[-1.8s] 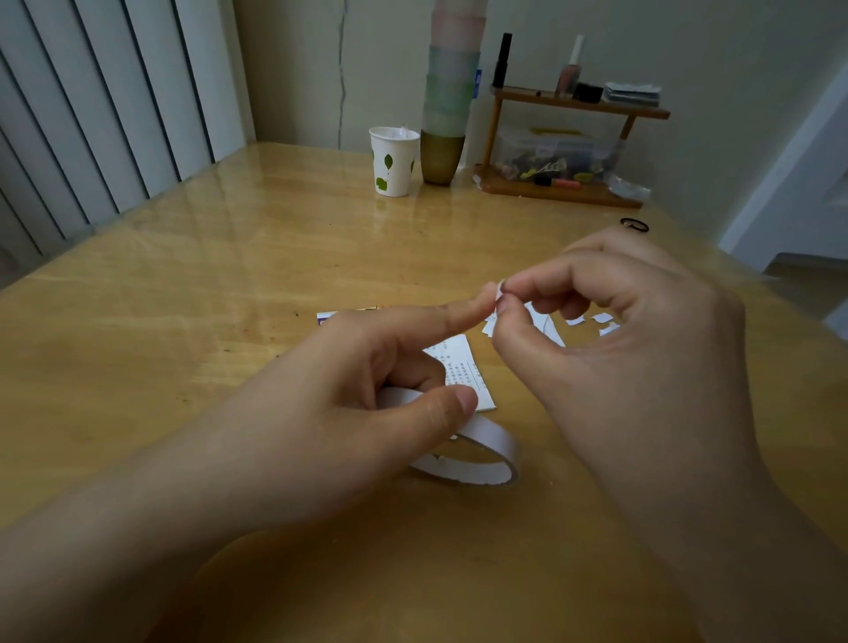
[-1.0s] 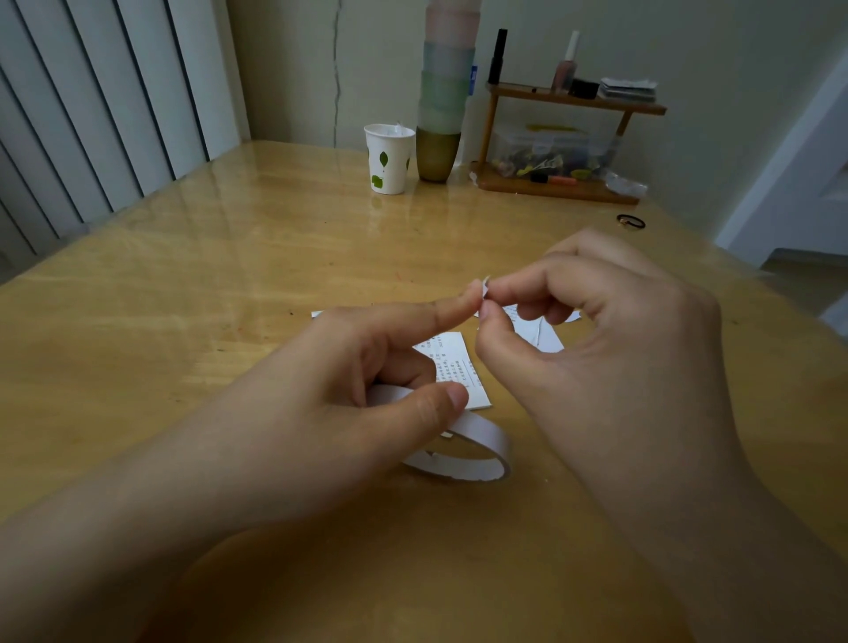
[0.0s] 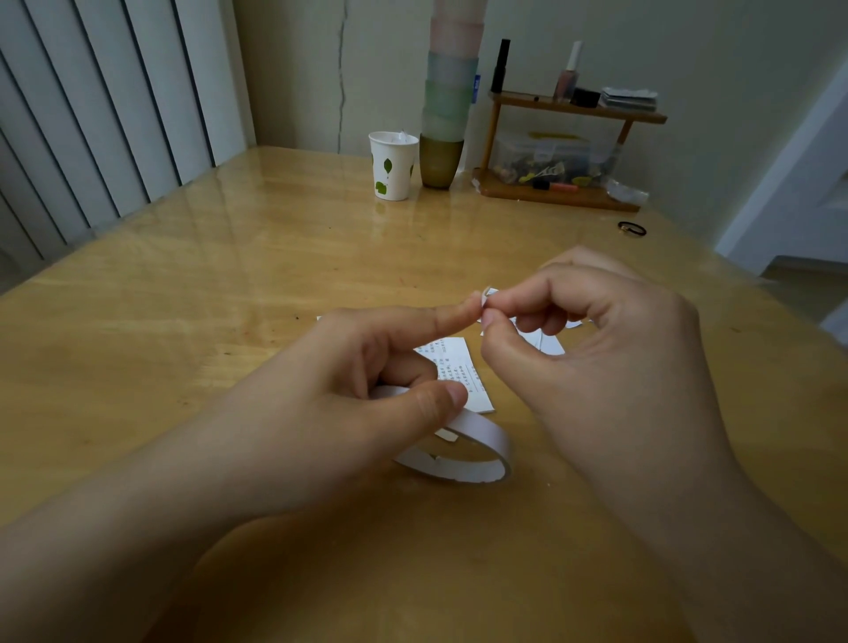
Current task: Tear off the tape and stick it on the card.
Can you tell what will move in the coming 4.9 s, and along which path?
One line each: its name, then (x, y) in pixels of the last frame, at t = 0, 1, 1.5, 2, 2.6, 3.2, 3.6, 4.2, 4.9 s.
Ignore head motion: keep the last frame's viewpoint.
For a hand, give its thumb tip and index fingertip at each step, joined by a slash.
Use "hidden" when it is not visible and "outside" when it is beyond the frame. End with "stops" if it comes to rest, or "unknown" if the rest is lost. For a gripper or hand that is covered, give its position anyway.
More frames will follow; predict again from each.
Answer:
white double-sided tape roll: (440, 435) (438, 432) (442, 434) (444, 435) (443, 435) (444, 438) (444, 438) (444, 449) (466, 492)
left hand: (475, 398)/(509, 281) (477, 397)/(513, 281) (467, 399)/(508, 289) (472, 398)/(508, 285) (479, 396)/(517, 290) (468, 398)/(518, 300) (480, 403)/(519, 285) (463, 394)/(522, 299) (465, 420)/(527, 300)
right hand: (484, 313)/(475, 320) (483, 307)/(475, 310) (491, 315)/(482, 327) (495, 315)/(490, 327) (491, 307)/(488, 314) (494, 311)/(493, 329) (488, 319)/(487, 329) (483, 310)/(479, 316) (494, 299)/(488, 303)

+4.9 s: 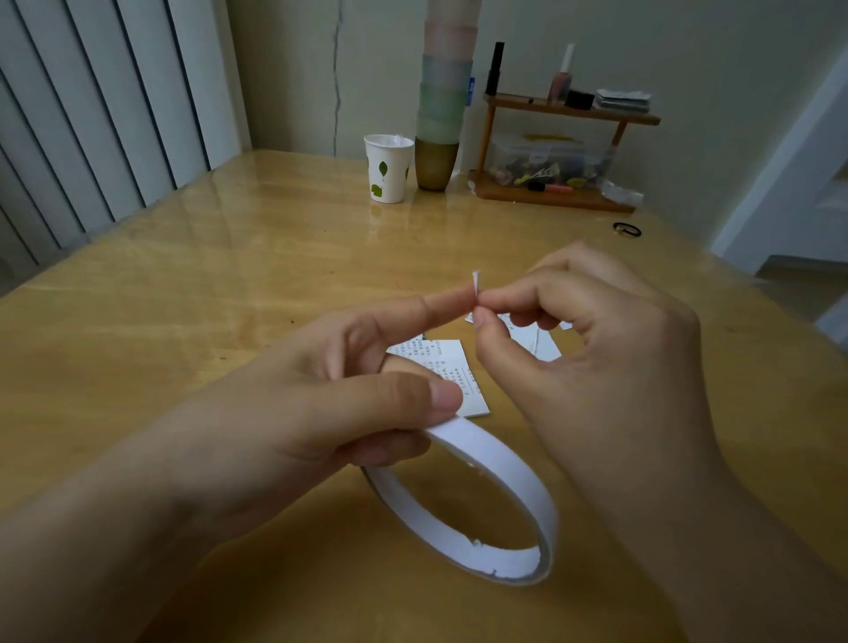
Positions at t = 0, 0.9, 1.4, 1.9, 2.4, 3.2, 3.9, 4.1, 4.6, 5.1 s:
small piece of white tape: (476, 286) (484, 281) (481, 279) (485, 282) (488, 289) (498, 285) (493, 281) (492, 280) (493, 262) (501, 266)
left hand: (457, 425)/(520, 304) (455, 403)/(516, 288) (438, 422)/(499, 320) (465, 436)/(519, 288) (473, 445)/(520, 288) (463, 428)/(527, 288) (417, 402)/(473, 321) (416, 396)/(472, 315) (438, 427)/(494, 322) (459, 428)/(518, 266)
right hand: (488, 302)/(482, 306) (489, 302)/(480, 301) (485, 298)/(485, 300) (486, 302)/(482, 306) (491, 299)/(488, 314) (489, 300)/(493, 314) (481, 301)/(501, 331) (490, 300)/(499, 325) (486, 278)/(493, 276) (488, 275)/(499, 275)

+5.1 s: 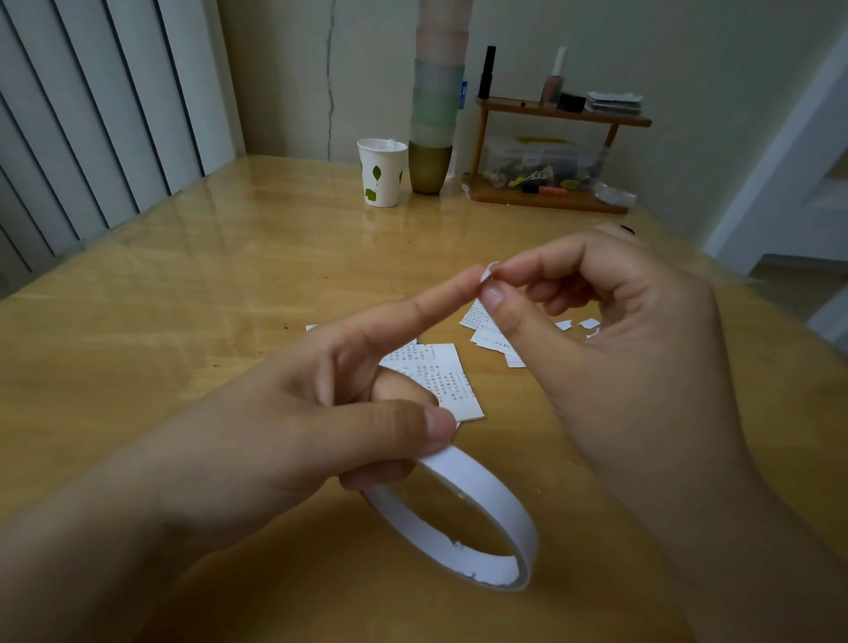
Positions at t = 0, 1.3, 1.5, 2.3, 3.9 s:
white double-sided tape roll: (449, 512) (453, 520) (455, 520) (447, 484) (446, 497)
small piece of white tape: (489, 272) (491, 273) (486, 267) (460, 287) (469, 288)
left hand: (448, 435)/(506, 272) (452, 445)/(513, 305) (410, 437)/(481, 334) (405, 382)/(456, 315) (411, 392)/(452, 324)
right hand: (477, 280)/(488, 281) (480, 290)/(489, 287) (477, 289)/(489, 284) (464, 293)/(468, 304) (461, 309)/(465, 296)

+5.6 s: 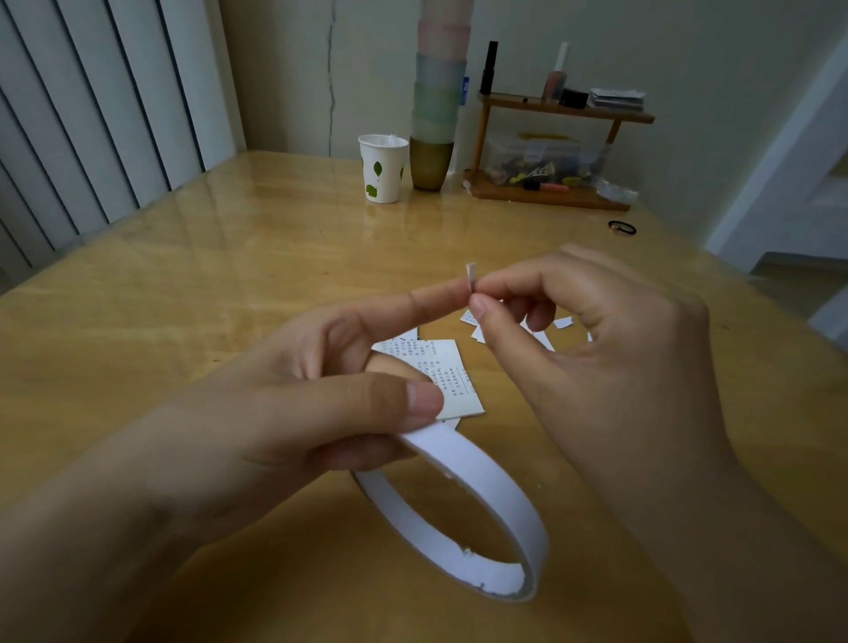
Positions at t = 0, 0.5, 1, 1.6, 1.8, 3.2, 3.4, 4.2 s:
white double-sided tape roll: (450, 508) (442, 507) (438, 493) (434, 489) (433, 487) (445, 503) stops
left hand: (430, 419)/(471, 319) (406, 404)/(465, 318) (406, 402)/(459, 323) (464, 444)/(500, 281) (461, 443)/(502, 281) (481, 472)/(439, 392) (473, 467)/(472, 367) (473, 459)/(442, 402)

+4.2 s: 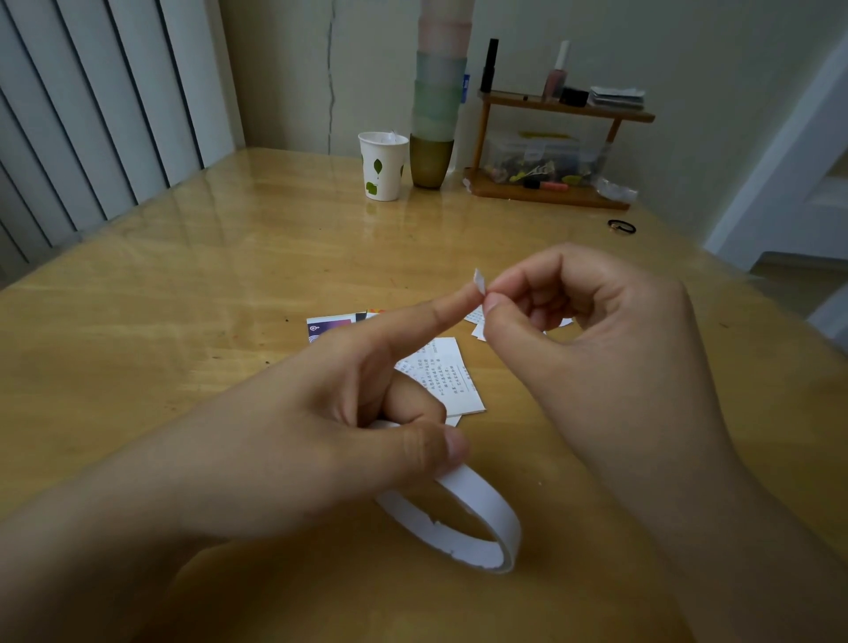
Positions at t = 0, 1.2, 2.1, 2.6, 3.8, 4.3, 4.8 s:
left hand: (477, 455)/(444, 399) (466, 443)/(482, 362) (483, 465)/(443, 391) (485, 460)/(438, 387) (486, 471)/(511, 275) (478, 457)/(506, 274) (476, 455)/(502, 277)

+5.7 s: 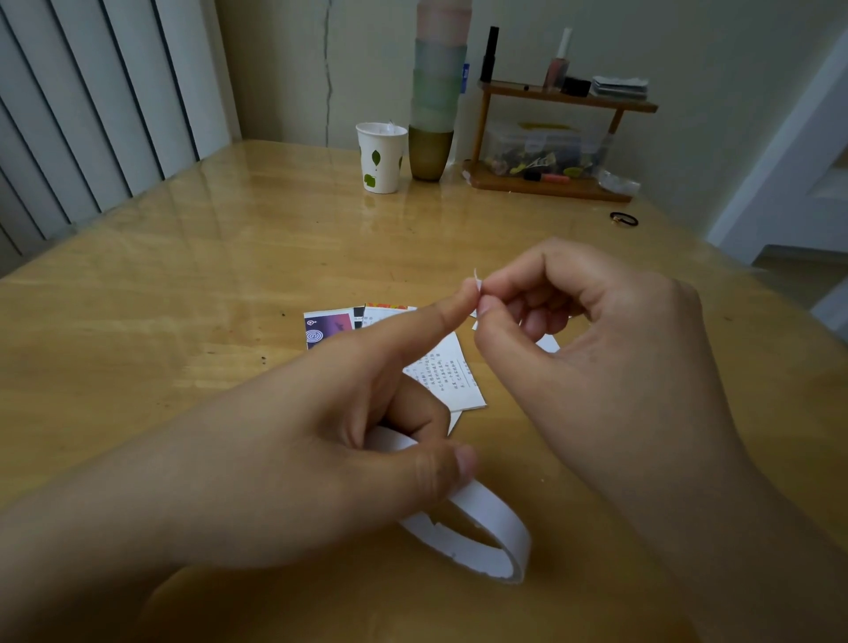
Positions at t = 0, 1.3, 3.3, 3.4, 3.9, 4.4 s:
left hand: (485, 465)/(510, 263) (483, 457)/(446, 409) (482, 530)/(463, 378) (485, 510)/(458, 352) (493, 492)/(457, 335) (478, 496)/(437, 428)
right hand: (482, 298)/(473, 305) (480, 301)/(471, 307) (474, 310)/(469, 316) stops

